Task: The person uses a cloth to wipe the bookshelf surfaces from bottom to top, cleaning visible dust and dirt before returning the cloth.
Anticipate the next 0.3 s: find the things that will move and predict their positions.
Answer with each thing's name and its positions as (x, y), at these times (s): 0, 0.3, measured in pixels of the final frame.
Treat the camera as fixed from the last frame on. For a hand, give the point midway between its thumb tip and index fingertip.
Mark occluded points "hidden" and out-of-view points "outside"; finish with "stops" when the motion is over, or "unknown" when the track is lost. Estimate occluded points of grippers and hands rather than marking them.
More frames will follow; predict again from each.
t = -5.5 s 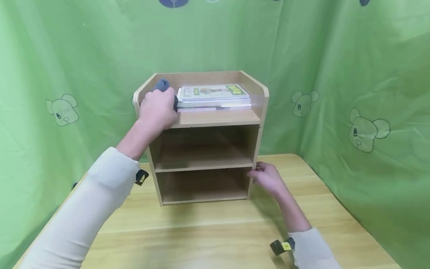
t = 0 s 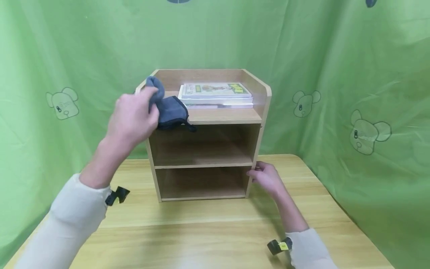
blue-gray cleaning cloth: (167, 109) (137, 94)
left hand: (166, 97) (138, 58)

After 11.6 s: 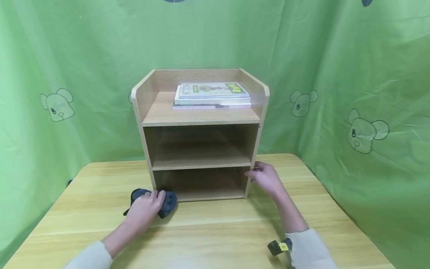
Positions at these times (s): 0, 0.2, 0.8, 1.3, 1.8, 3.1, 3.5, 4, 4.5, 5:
blue-gray cleaning cloth: (161, 202) (162, 200) (153, 156) (138, 105) (141, 122) (162, 202) (161, 187) (147, 128) (153, 127) (173, 128)
left hand: (168, 196) (167, 194) (154, 154) (140, 103) (142, 120) (171, 198) (163, 185) (148, 126) (160, 126) (197, 125)

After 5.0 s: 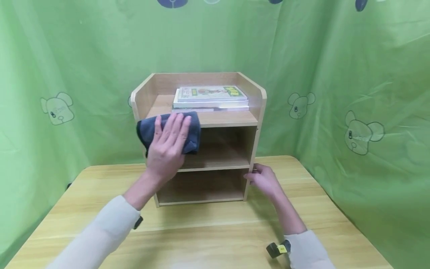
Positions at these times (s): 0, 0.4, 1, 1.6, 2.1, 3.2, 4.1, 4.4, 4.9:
blue-gray cleaning cloth: (171, 131) (223, 130) (224, 133) (162, 134) (177, 136) (220, 133) (154, 146) (159, 170) (157, 181)
left hand: (195, 128) (246, 128) (252, 134) (187, 135) (202, 135) (243, 136) (171, 145) (169, 167) (172, 177)

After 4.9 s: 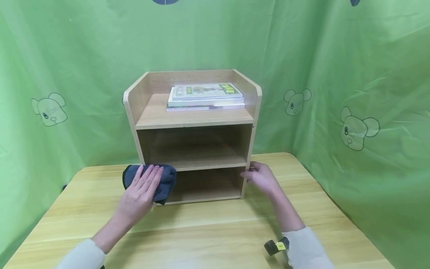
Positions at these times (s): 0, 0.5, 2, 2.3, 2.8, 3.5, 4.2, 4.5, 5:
blue-gray cleaning cloth: (153, 181) (190, 176) (166, 176) (148, 179) (180, 176) (220, 173) (169, 175) (153, 179) (157, 209)
left hand: (168, 177) (211, 170) (195, 175) (177, 177) (206, 172) (249, 171) (197, 174) (183, 178) (176, 204)

